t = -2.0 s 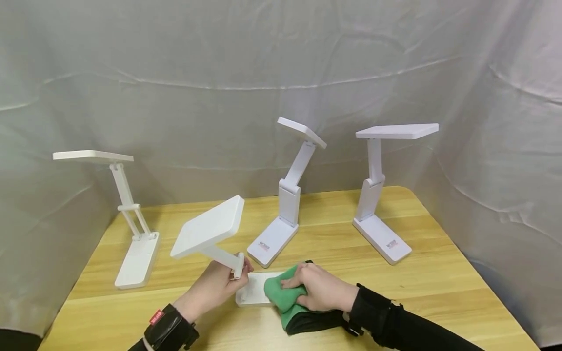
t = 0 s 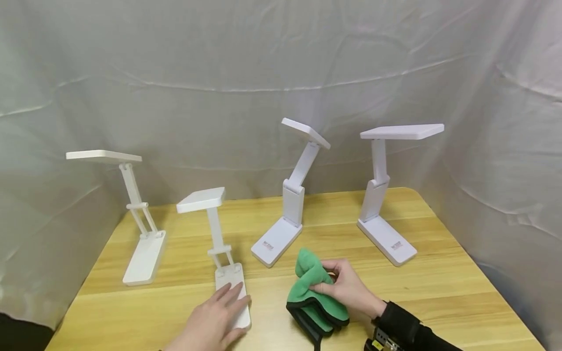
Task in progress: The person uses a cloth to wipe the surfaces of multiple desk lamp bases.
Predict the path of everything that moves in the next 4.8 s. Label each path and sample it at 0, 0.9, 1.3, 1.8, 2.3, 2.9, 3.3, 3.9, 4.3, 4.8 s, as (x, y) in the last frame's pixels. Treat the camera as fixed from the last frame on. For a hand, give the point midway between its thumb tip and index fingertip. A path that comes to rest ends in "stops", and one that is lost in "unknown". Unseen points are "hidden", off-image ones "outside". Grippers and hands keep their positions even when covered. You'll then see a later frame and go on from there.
white folding desk lamp: (219, 245) (184, 204) stops
lavender folding desk lamp: (293, 195) (293, 195) (293, 195) (293, 194) (281, 219) (273, 232) stops
green cloth with black trim: (313, 296) (307, 297) (315, 287) (330, 286) (332, 283) (289, 288) (291, 303) (292, 306) (285, 280) (284, 278)
left hand: (250, 311) (205, 264) (228, 234) (293, 187) (285, 211) (284, 232) (282, 243) stops
right hand: (308, 277) (301, 280) (314, 270) (331, 268) (332, 265) (285, 276) (284, 298) (285, 300) (284, 280) (285, 280)

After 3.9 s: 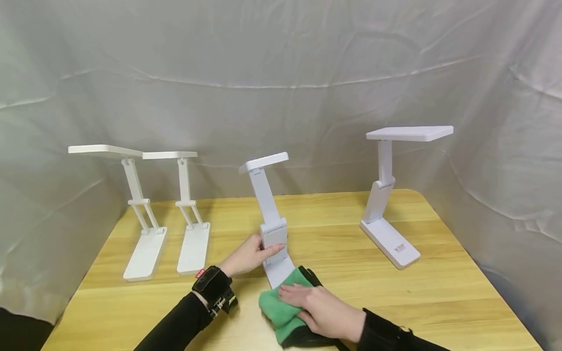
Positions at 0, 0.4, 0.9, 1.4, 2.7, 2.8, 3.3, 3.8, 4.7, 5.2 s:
green cloth with black trim: (293, 307) (287, 280) (286, 278) (294, 282) (284, 279) (279, 281) (287, 277) (297, 299) (277, 292) (279, 281)
right hand: (287, 300) (286, 280) (287, 281) (291, 283) (285, 284) (282, 286) (287, 284) (292, 296) (279, 293) (281, 285)

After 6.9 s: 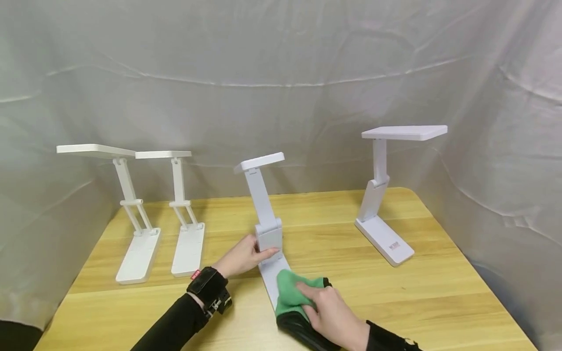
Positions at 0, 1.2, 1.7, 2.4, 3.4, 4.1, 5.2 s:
green cloth with black trim: (301, 307) (295, 292) (290, 279) (288, 275) (289, 282) (290, 290) (288, 284)
right hand: (294, 295) (289, 273) (288, 263) (280, 260) (283, 267) stops

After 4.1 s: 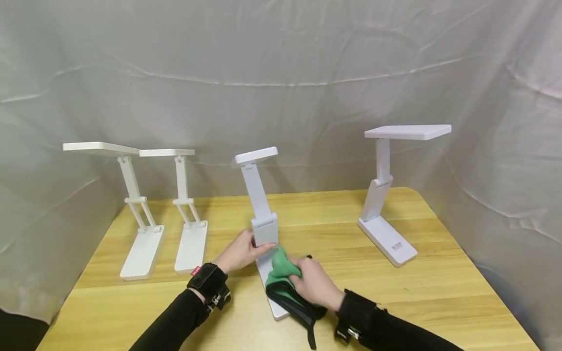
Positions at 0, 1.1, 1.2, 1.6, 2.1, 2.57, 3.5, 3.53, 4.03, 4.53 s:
green cloth with black trim: (292, 289) (289, 282) (295, 294) (296, 312) (301, 317) (308, 315) (302, 314) (302, 314) (320, 281) (297, 275)
right hand: (290, 268) (288, 264) (292, 271) (289, 299) (295, 308) (302, 307) (292, 301) (291, 301) (306, 276) (283, 270)

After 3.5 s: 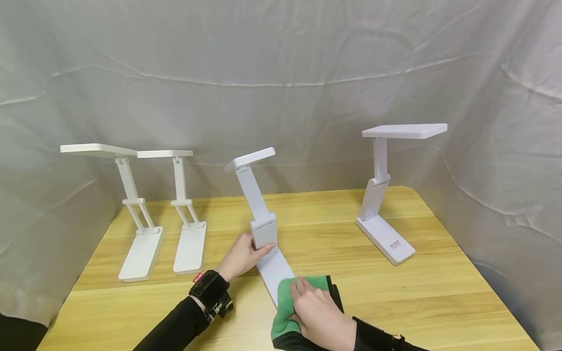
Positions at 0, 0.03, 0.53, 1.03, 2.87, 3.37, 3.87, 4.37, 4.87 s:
green cloth with black trim: (301, 313) (301, 313) (319, 280) (296, 274) (314, 281) (316, 277) (302, 272) (295, 270) (310, 272)
left hand: (274, 242) (274, 243) (267, 246) (268, 237) (265, 238) stops
right hand: (291, 301) (290, 301) (305, 276) (282, 269) (298, 270) (299, 270) (285, 269) (276, 259) (290, 256)

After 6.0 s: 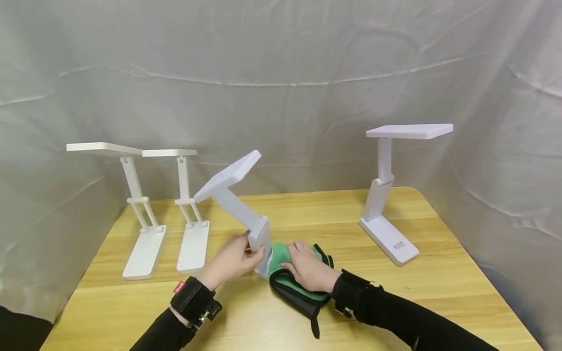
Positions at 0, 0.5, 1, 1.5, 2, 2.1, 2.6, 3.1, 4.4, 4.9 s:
green cloth with black trim: (298, 276) (302, 286) (314, 302) (311, 299) (300, 285) (312, 299) (296, 283) (302, 299) (297, 297) (303, 288)
right hand: (285, 258) (285, 264) (296, 279) (293, 277) (286, 267) (294, 278) (282, 268) (285, 301) (285, 303) (295, 299)

